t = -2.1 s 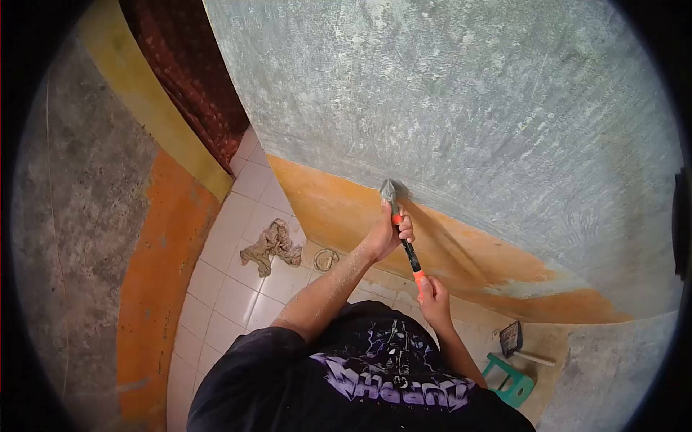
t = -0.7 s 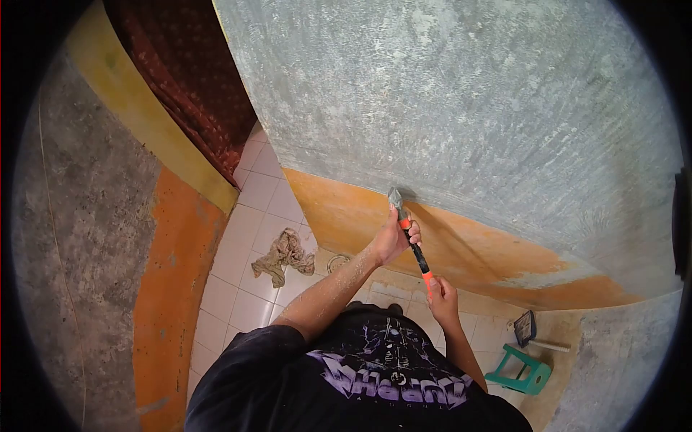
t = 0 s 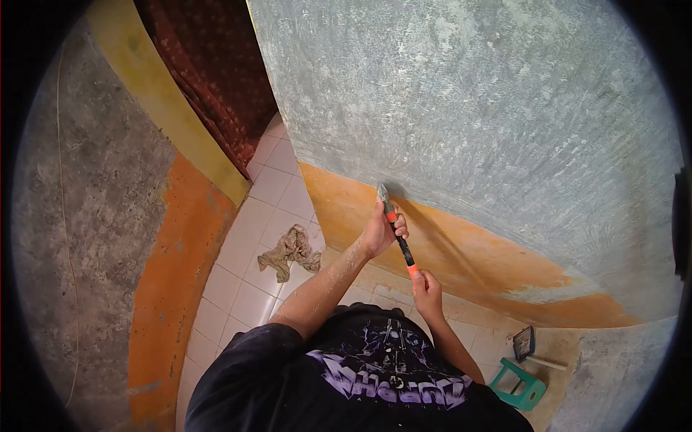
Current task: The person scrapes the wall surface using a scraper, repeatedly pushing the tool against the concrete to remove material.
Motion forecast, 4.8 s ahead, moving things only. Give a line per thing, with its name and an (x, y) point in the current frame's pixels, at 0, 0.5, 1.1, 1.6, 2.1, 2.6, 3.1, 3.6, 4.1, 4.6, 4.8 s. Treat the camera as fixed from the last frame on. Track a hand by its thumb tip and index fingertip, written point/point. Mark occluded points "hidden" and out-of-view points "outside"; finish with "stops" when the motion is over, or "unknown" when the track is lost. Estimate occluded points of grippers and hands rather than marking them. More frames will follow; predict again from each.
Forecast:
orange and black long-handled scraper: (400, 239) (381, 230) (357, 213) (419, 255) (413, 249) (402, 247) (402, 243) (404, 244) (394, 239) stops
left hand: (376, 197)/(396, 213) (353, 186)/(372, 201) (324, 171)/(347, 184) (398, 208)/(413, 227) (394, 201)/(409, 220) (386, 198)/(401, 217) (383, 197)/(400, 216) (385, 197)/(402, 218) (375, 193)/(392, 212) stops
right hand: (416, 273)/(412, 278) (400, 260)/(397, 267) (381, 243)/(380, 249) (434, 288)/(427, 293) (421, 282)/(417, 286) (409, 282)/(406, 287) (413, 280)/(409, 286) stops

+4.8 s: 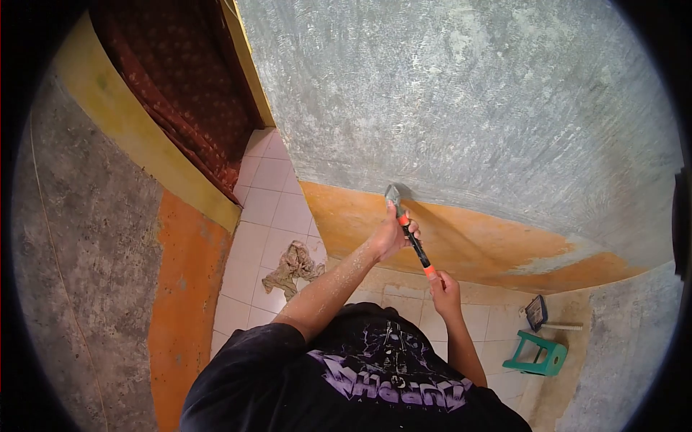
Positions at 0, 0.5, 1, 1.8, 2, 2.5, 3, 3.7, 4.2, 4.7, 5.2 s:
orange and black long-handled scraper: (413, 241) (411, 242) (405, 239) (396, 242) (392, 242) (394, 242) (387, 241) (385, 241) (374, 235) (370, 233) (367, 233)
left hand: (389, 201)/(409, 218) (387, 202)/(407, 219) (379, 199)/(399, 216) (374, 200)/(393, 218) (370, 199)/(389, 217) (371, 199)/(390, 217) (364, 198)/(383, 214) (361, 198)/(380, 214) (347, 194)/(367, 210) (340, 193)/(363, 206) (337, 193)/(358, 208)
right hand: (433, 274)/(430, 279) (428, 276)/(425, 281) (421, 274)/(420, 279) (409, 277)/(409, 281) (405, 276)/(405, 281) (407, 277)/(407, 282) (403, 274)/(404, 278) (399, 274)/(399, 279) (392, 268)/(392, 273) (388, 265)/(391, 270) (384, 266)/(387, 271)

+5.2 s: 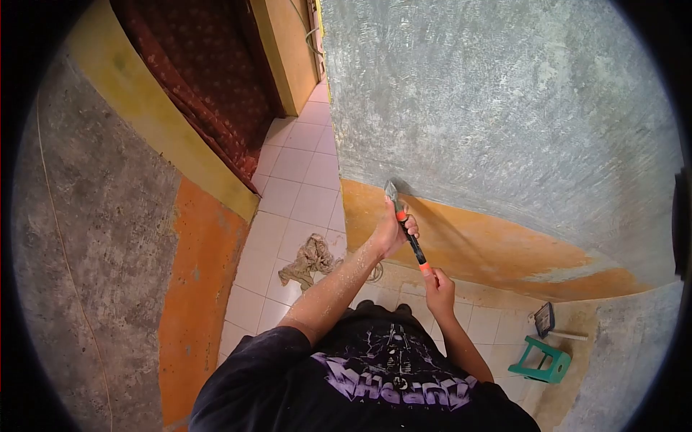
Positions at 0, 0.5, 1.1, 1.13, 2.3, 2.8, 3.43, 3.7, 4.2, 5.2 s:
orange and black long-handled scraper: (411, 238) (368, 218) (417, 254) (420, 256) (558, 323) (589, 298) (596, 289) stops
left hand: (384, 195)/(405, 212) (333, 182)/(359, 193) (400, 212)/(417, 230) (404, 214)/(420, 232) (568, 291)/(569, 308) (596, 269)/(595, 281) (597, 266)/(600, 271) stops
right hand: (425, 271)/(426, 276) (390, 250)/(394, 256) (426, 289)/(423, 294) (429, 290)/(426, 296) (549, 346)/(542, 347) (585, 322)/(577, 322) (596, 303)/(587, 310) stops

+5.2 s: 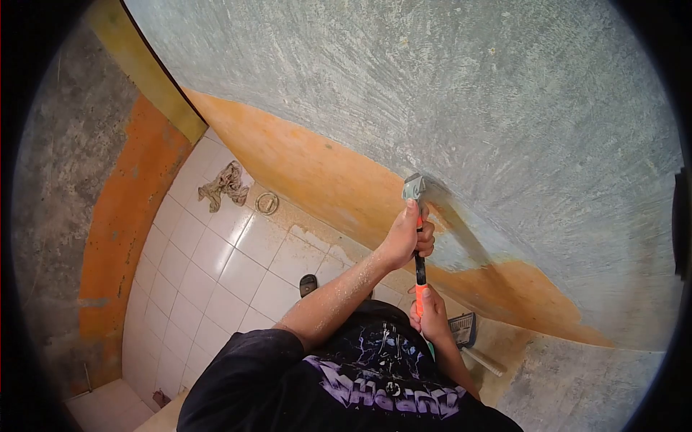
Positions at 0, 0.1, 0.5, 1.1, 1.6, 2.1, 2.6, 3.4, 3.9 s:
orange and black long-handled scraper: (419, 252) (418, 252) (417, 251) (417, 248) (412, 246) (401, 238) (382, 229) (362, 218) (350, 210)
right hand: (427, 287)/(411, 295) (425, 287)/(409, 295) (425, 287)/(408, 295) (429, 284)/(413, 291) (425, 282)/(409, 289) (416, 279)/(400, 288) (397, 269)/(383, 277) (376, 263)/(365, 271) (365, 254)/(358, 263)

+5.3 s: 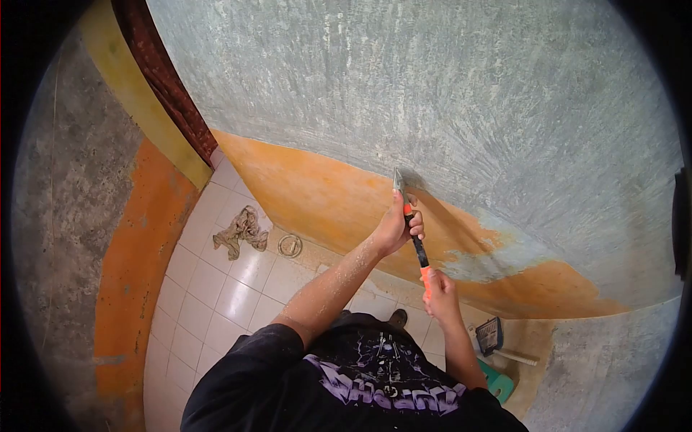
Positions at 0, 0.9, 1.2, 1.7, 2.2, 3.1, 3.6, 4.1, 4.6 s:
orange and black long-handled scraper: (415, 237) (414, 235) (411, 233) (396, 228) (374, 215) (491, 273) (497, 271) (489, 269) (498, 271)
left hand: (396, 188)/(415, 206) (392, 185)/(413, 201) (390, 185)/(410, 201) (372, 181)/(394, 194) (346, 170)/(368, 181) (478, 228)/(493, 240) (489, 230)/(502, 242) (481, 228)/(495, 239) (489, 228)/(503, 240)
right hand: (432, 269)/(423, 282) (429, 266)/(420, 279) (427, 265)/(418, 277) (415, 257)/(407, 271) (395, 248)/(389, 260) (502, 305)/(489, 303) (504, 300)/(491, 302) (496, 298)/(482, 302) (506, 300)/(494, 304)

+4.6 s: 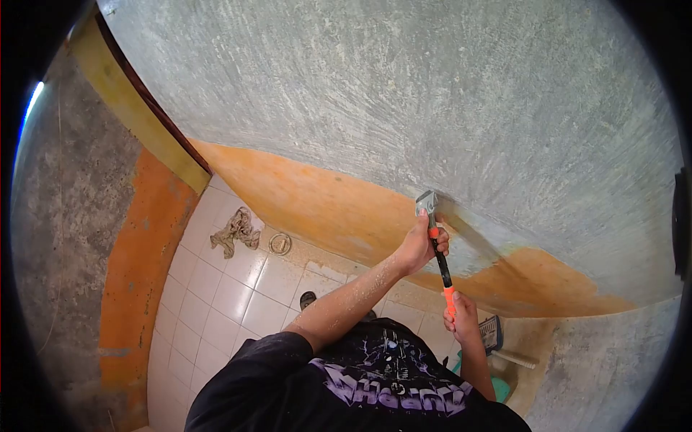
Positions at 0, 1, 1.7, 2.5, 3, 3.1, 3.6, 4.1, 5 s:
orange and black long-handled scraper: (441, 258) (431, 251) (424, 248) (406, 241) (398, 242) (399, 242) (383, 236) (357, 225) (363, 242)
left hand: (421, 208)/(443, 222) (406, 203)/(433, 213) (398, 199)/(425, 211) (380, 193)/(407, 203) (374, 192)/(400, 205) (373, 191)/(401, 204) (359, 184)/(386, 197) (333, 177)/(359, 189) (344, 187)/(364, 206)
right hand: (457, 292)/(444, 297) (451, 286)/(441, 291) (444, 285)/(435, 293) (427, 279)/(421, 288) (418, 280)/(413, 287) (419, 281)/(414, 288) (404, 272)/(400, 283) (379, 265)/(376, 274) (377, 287)/(376, 286)

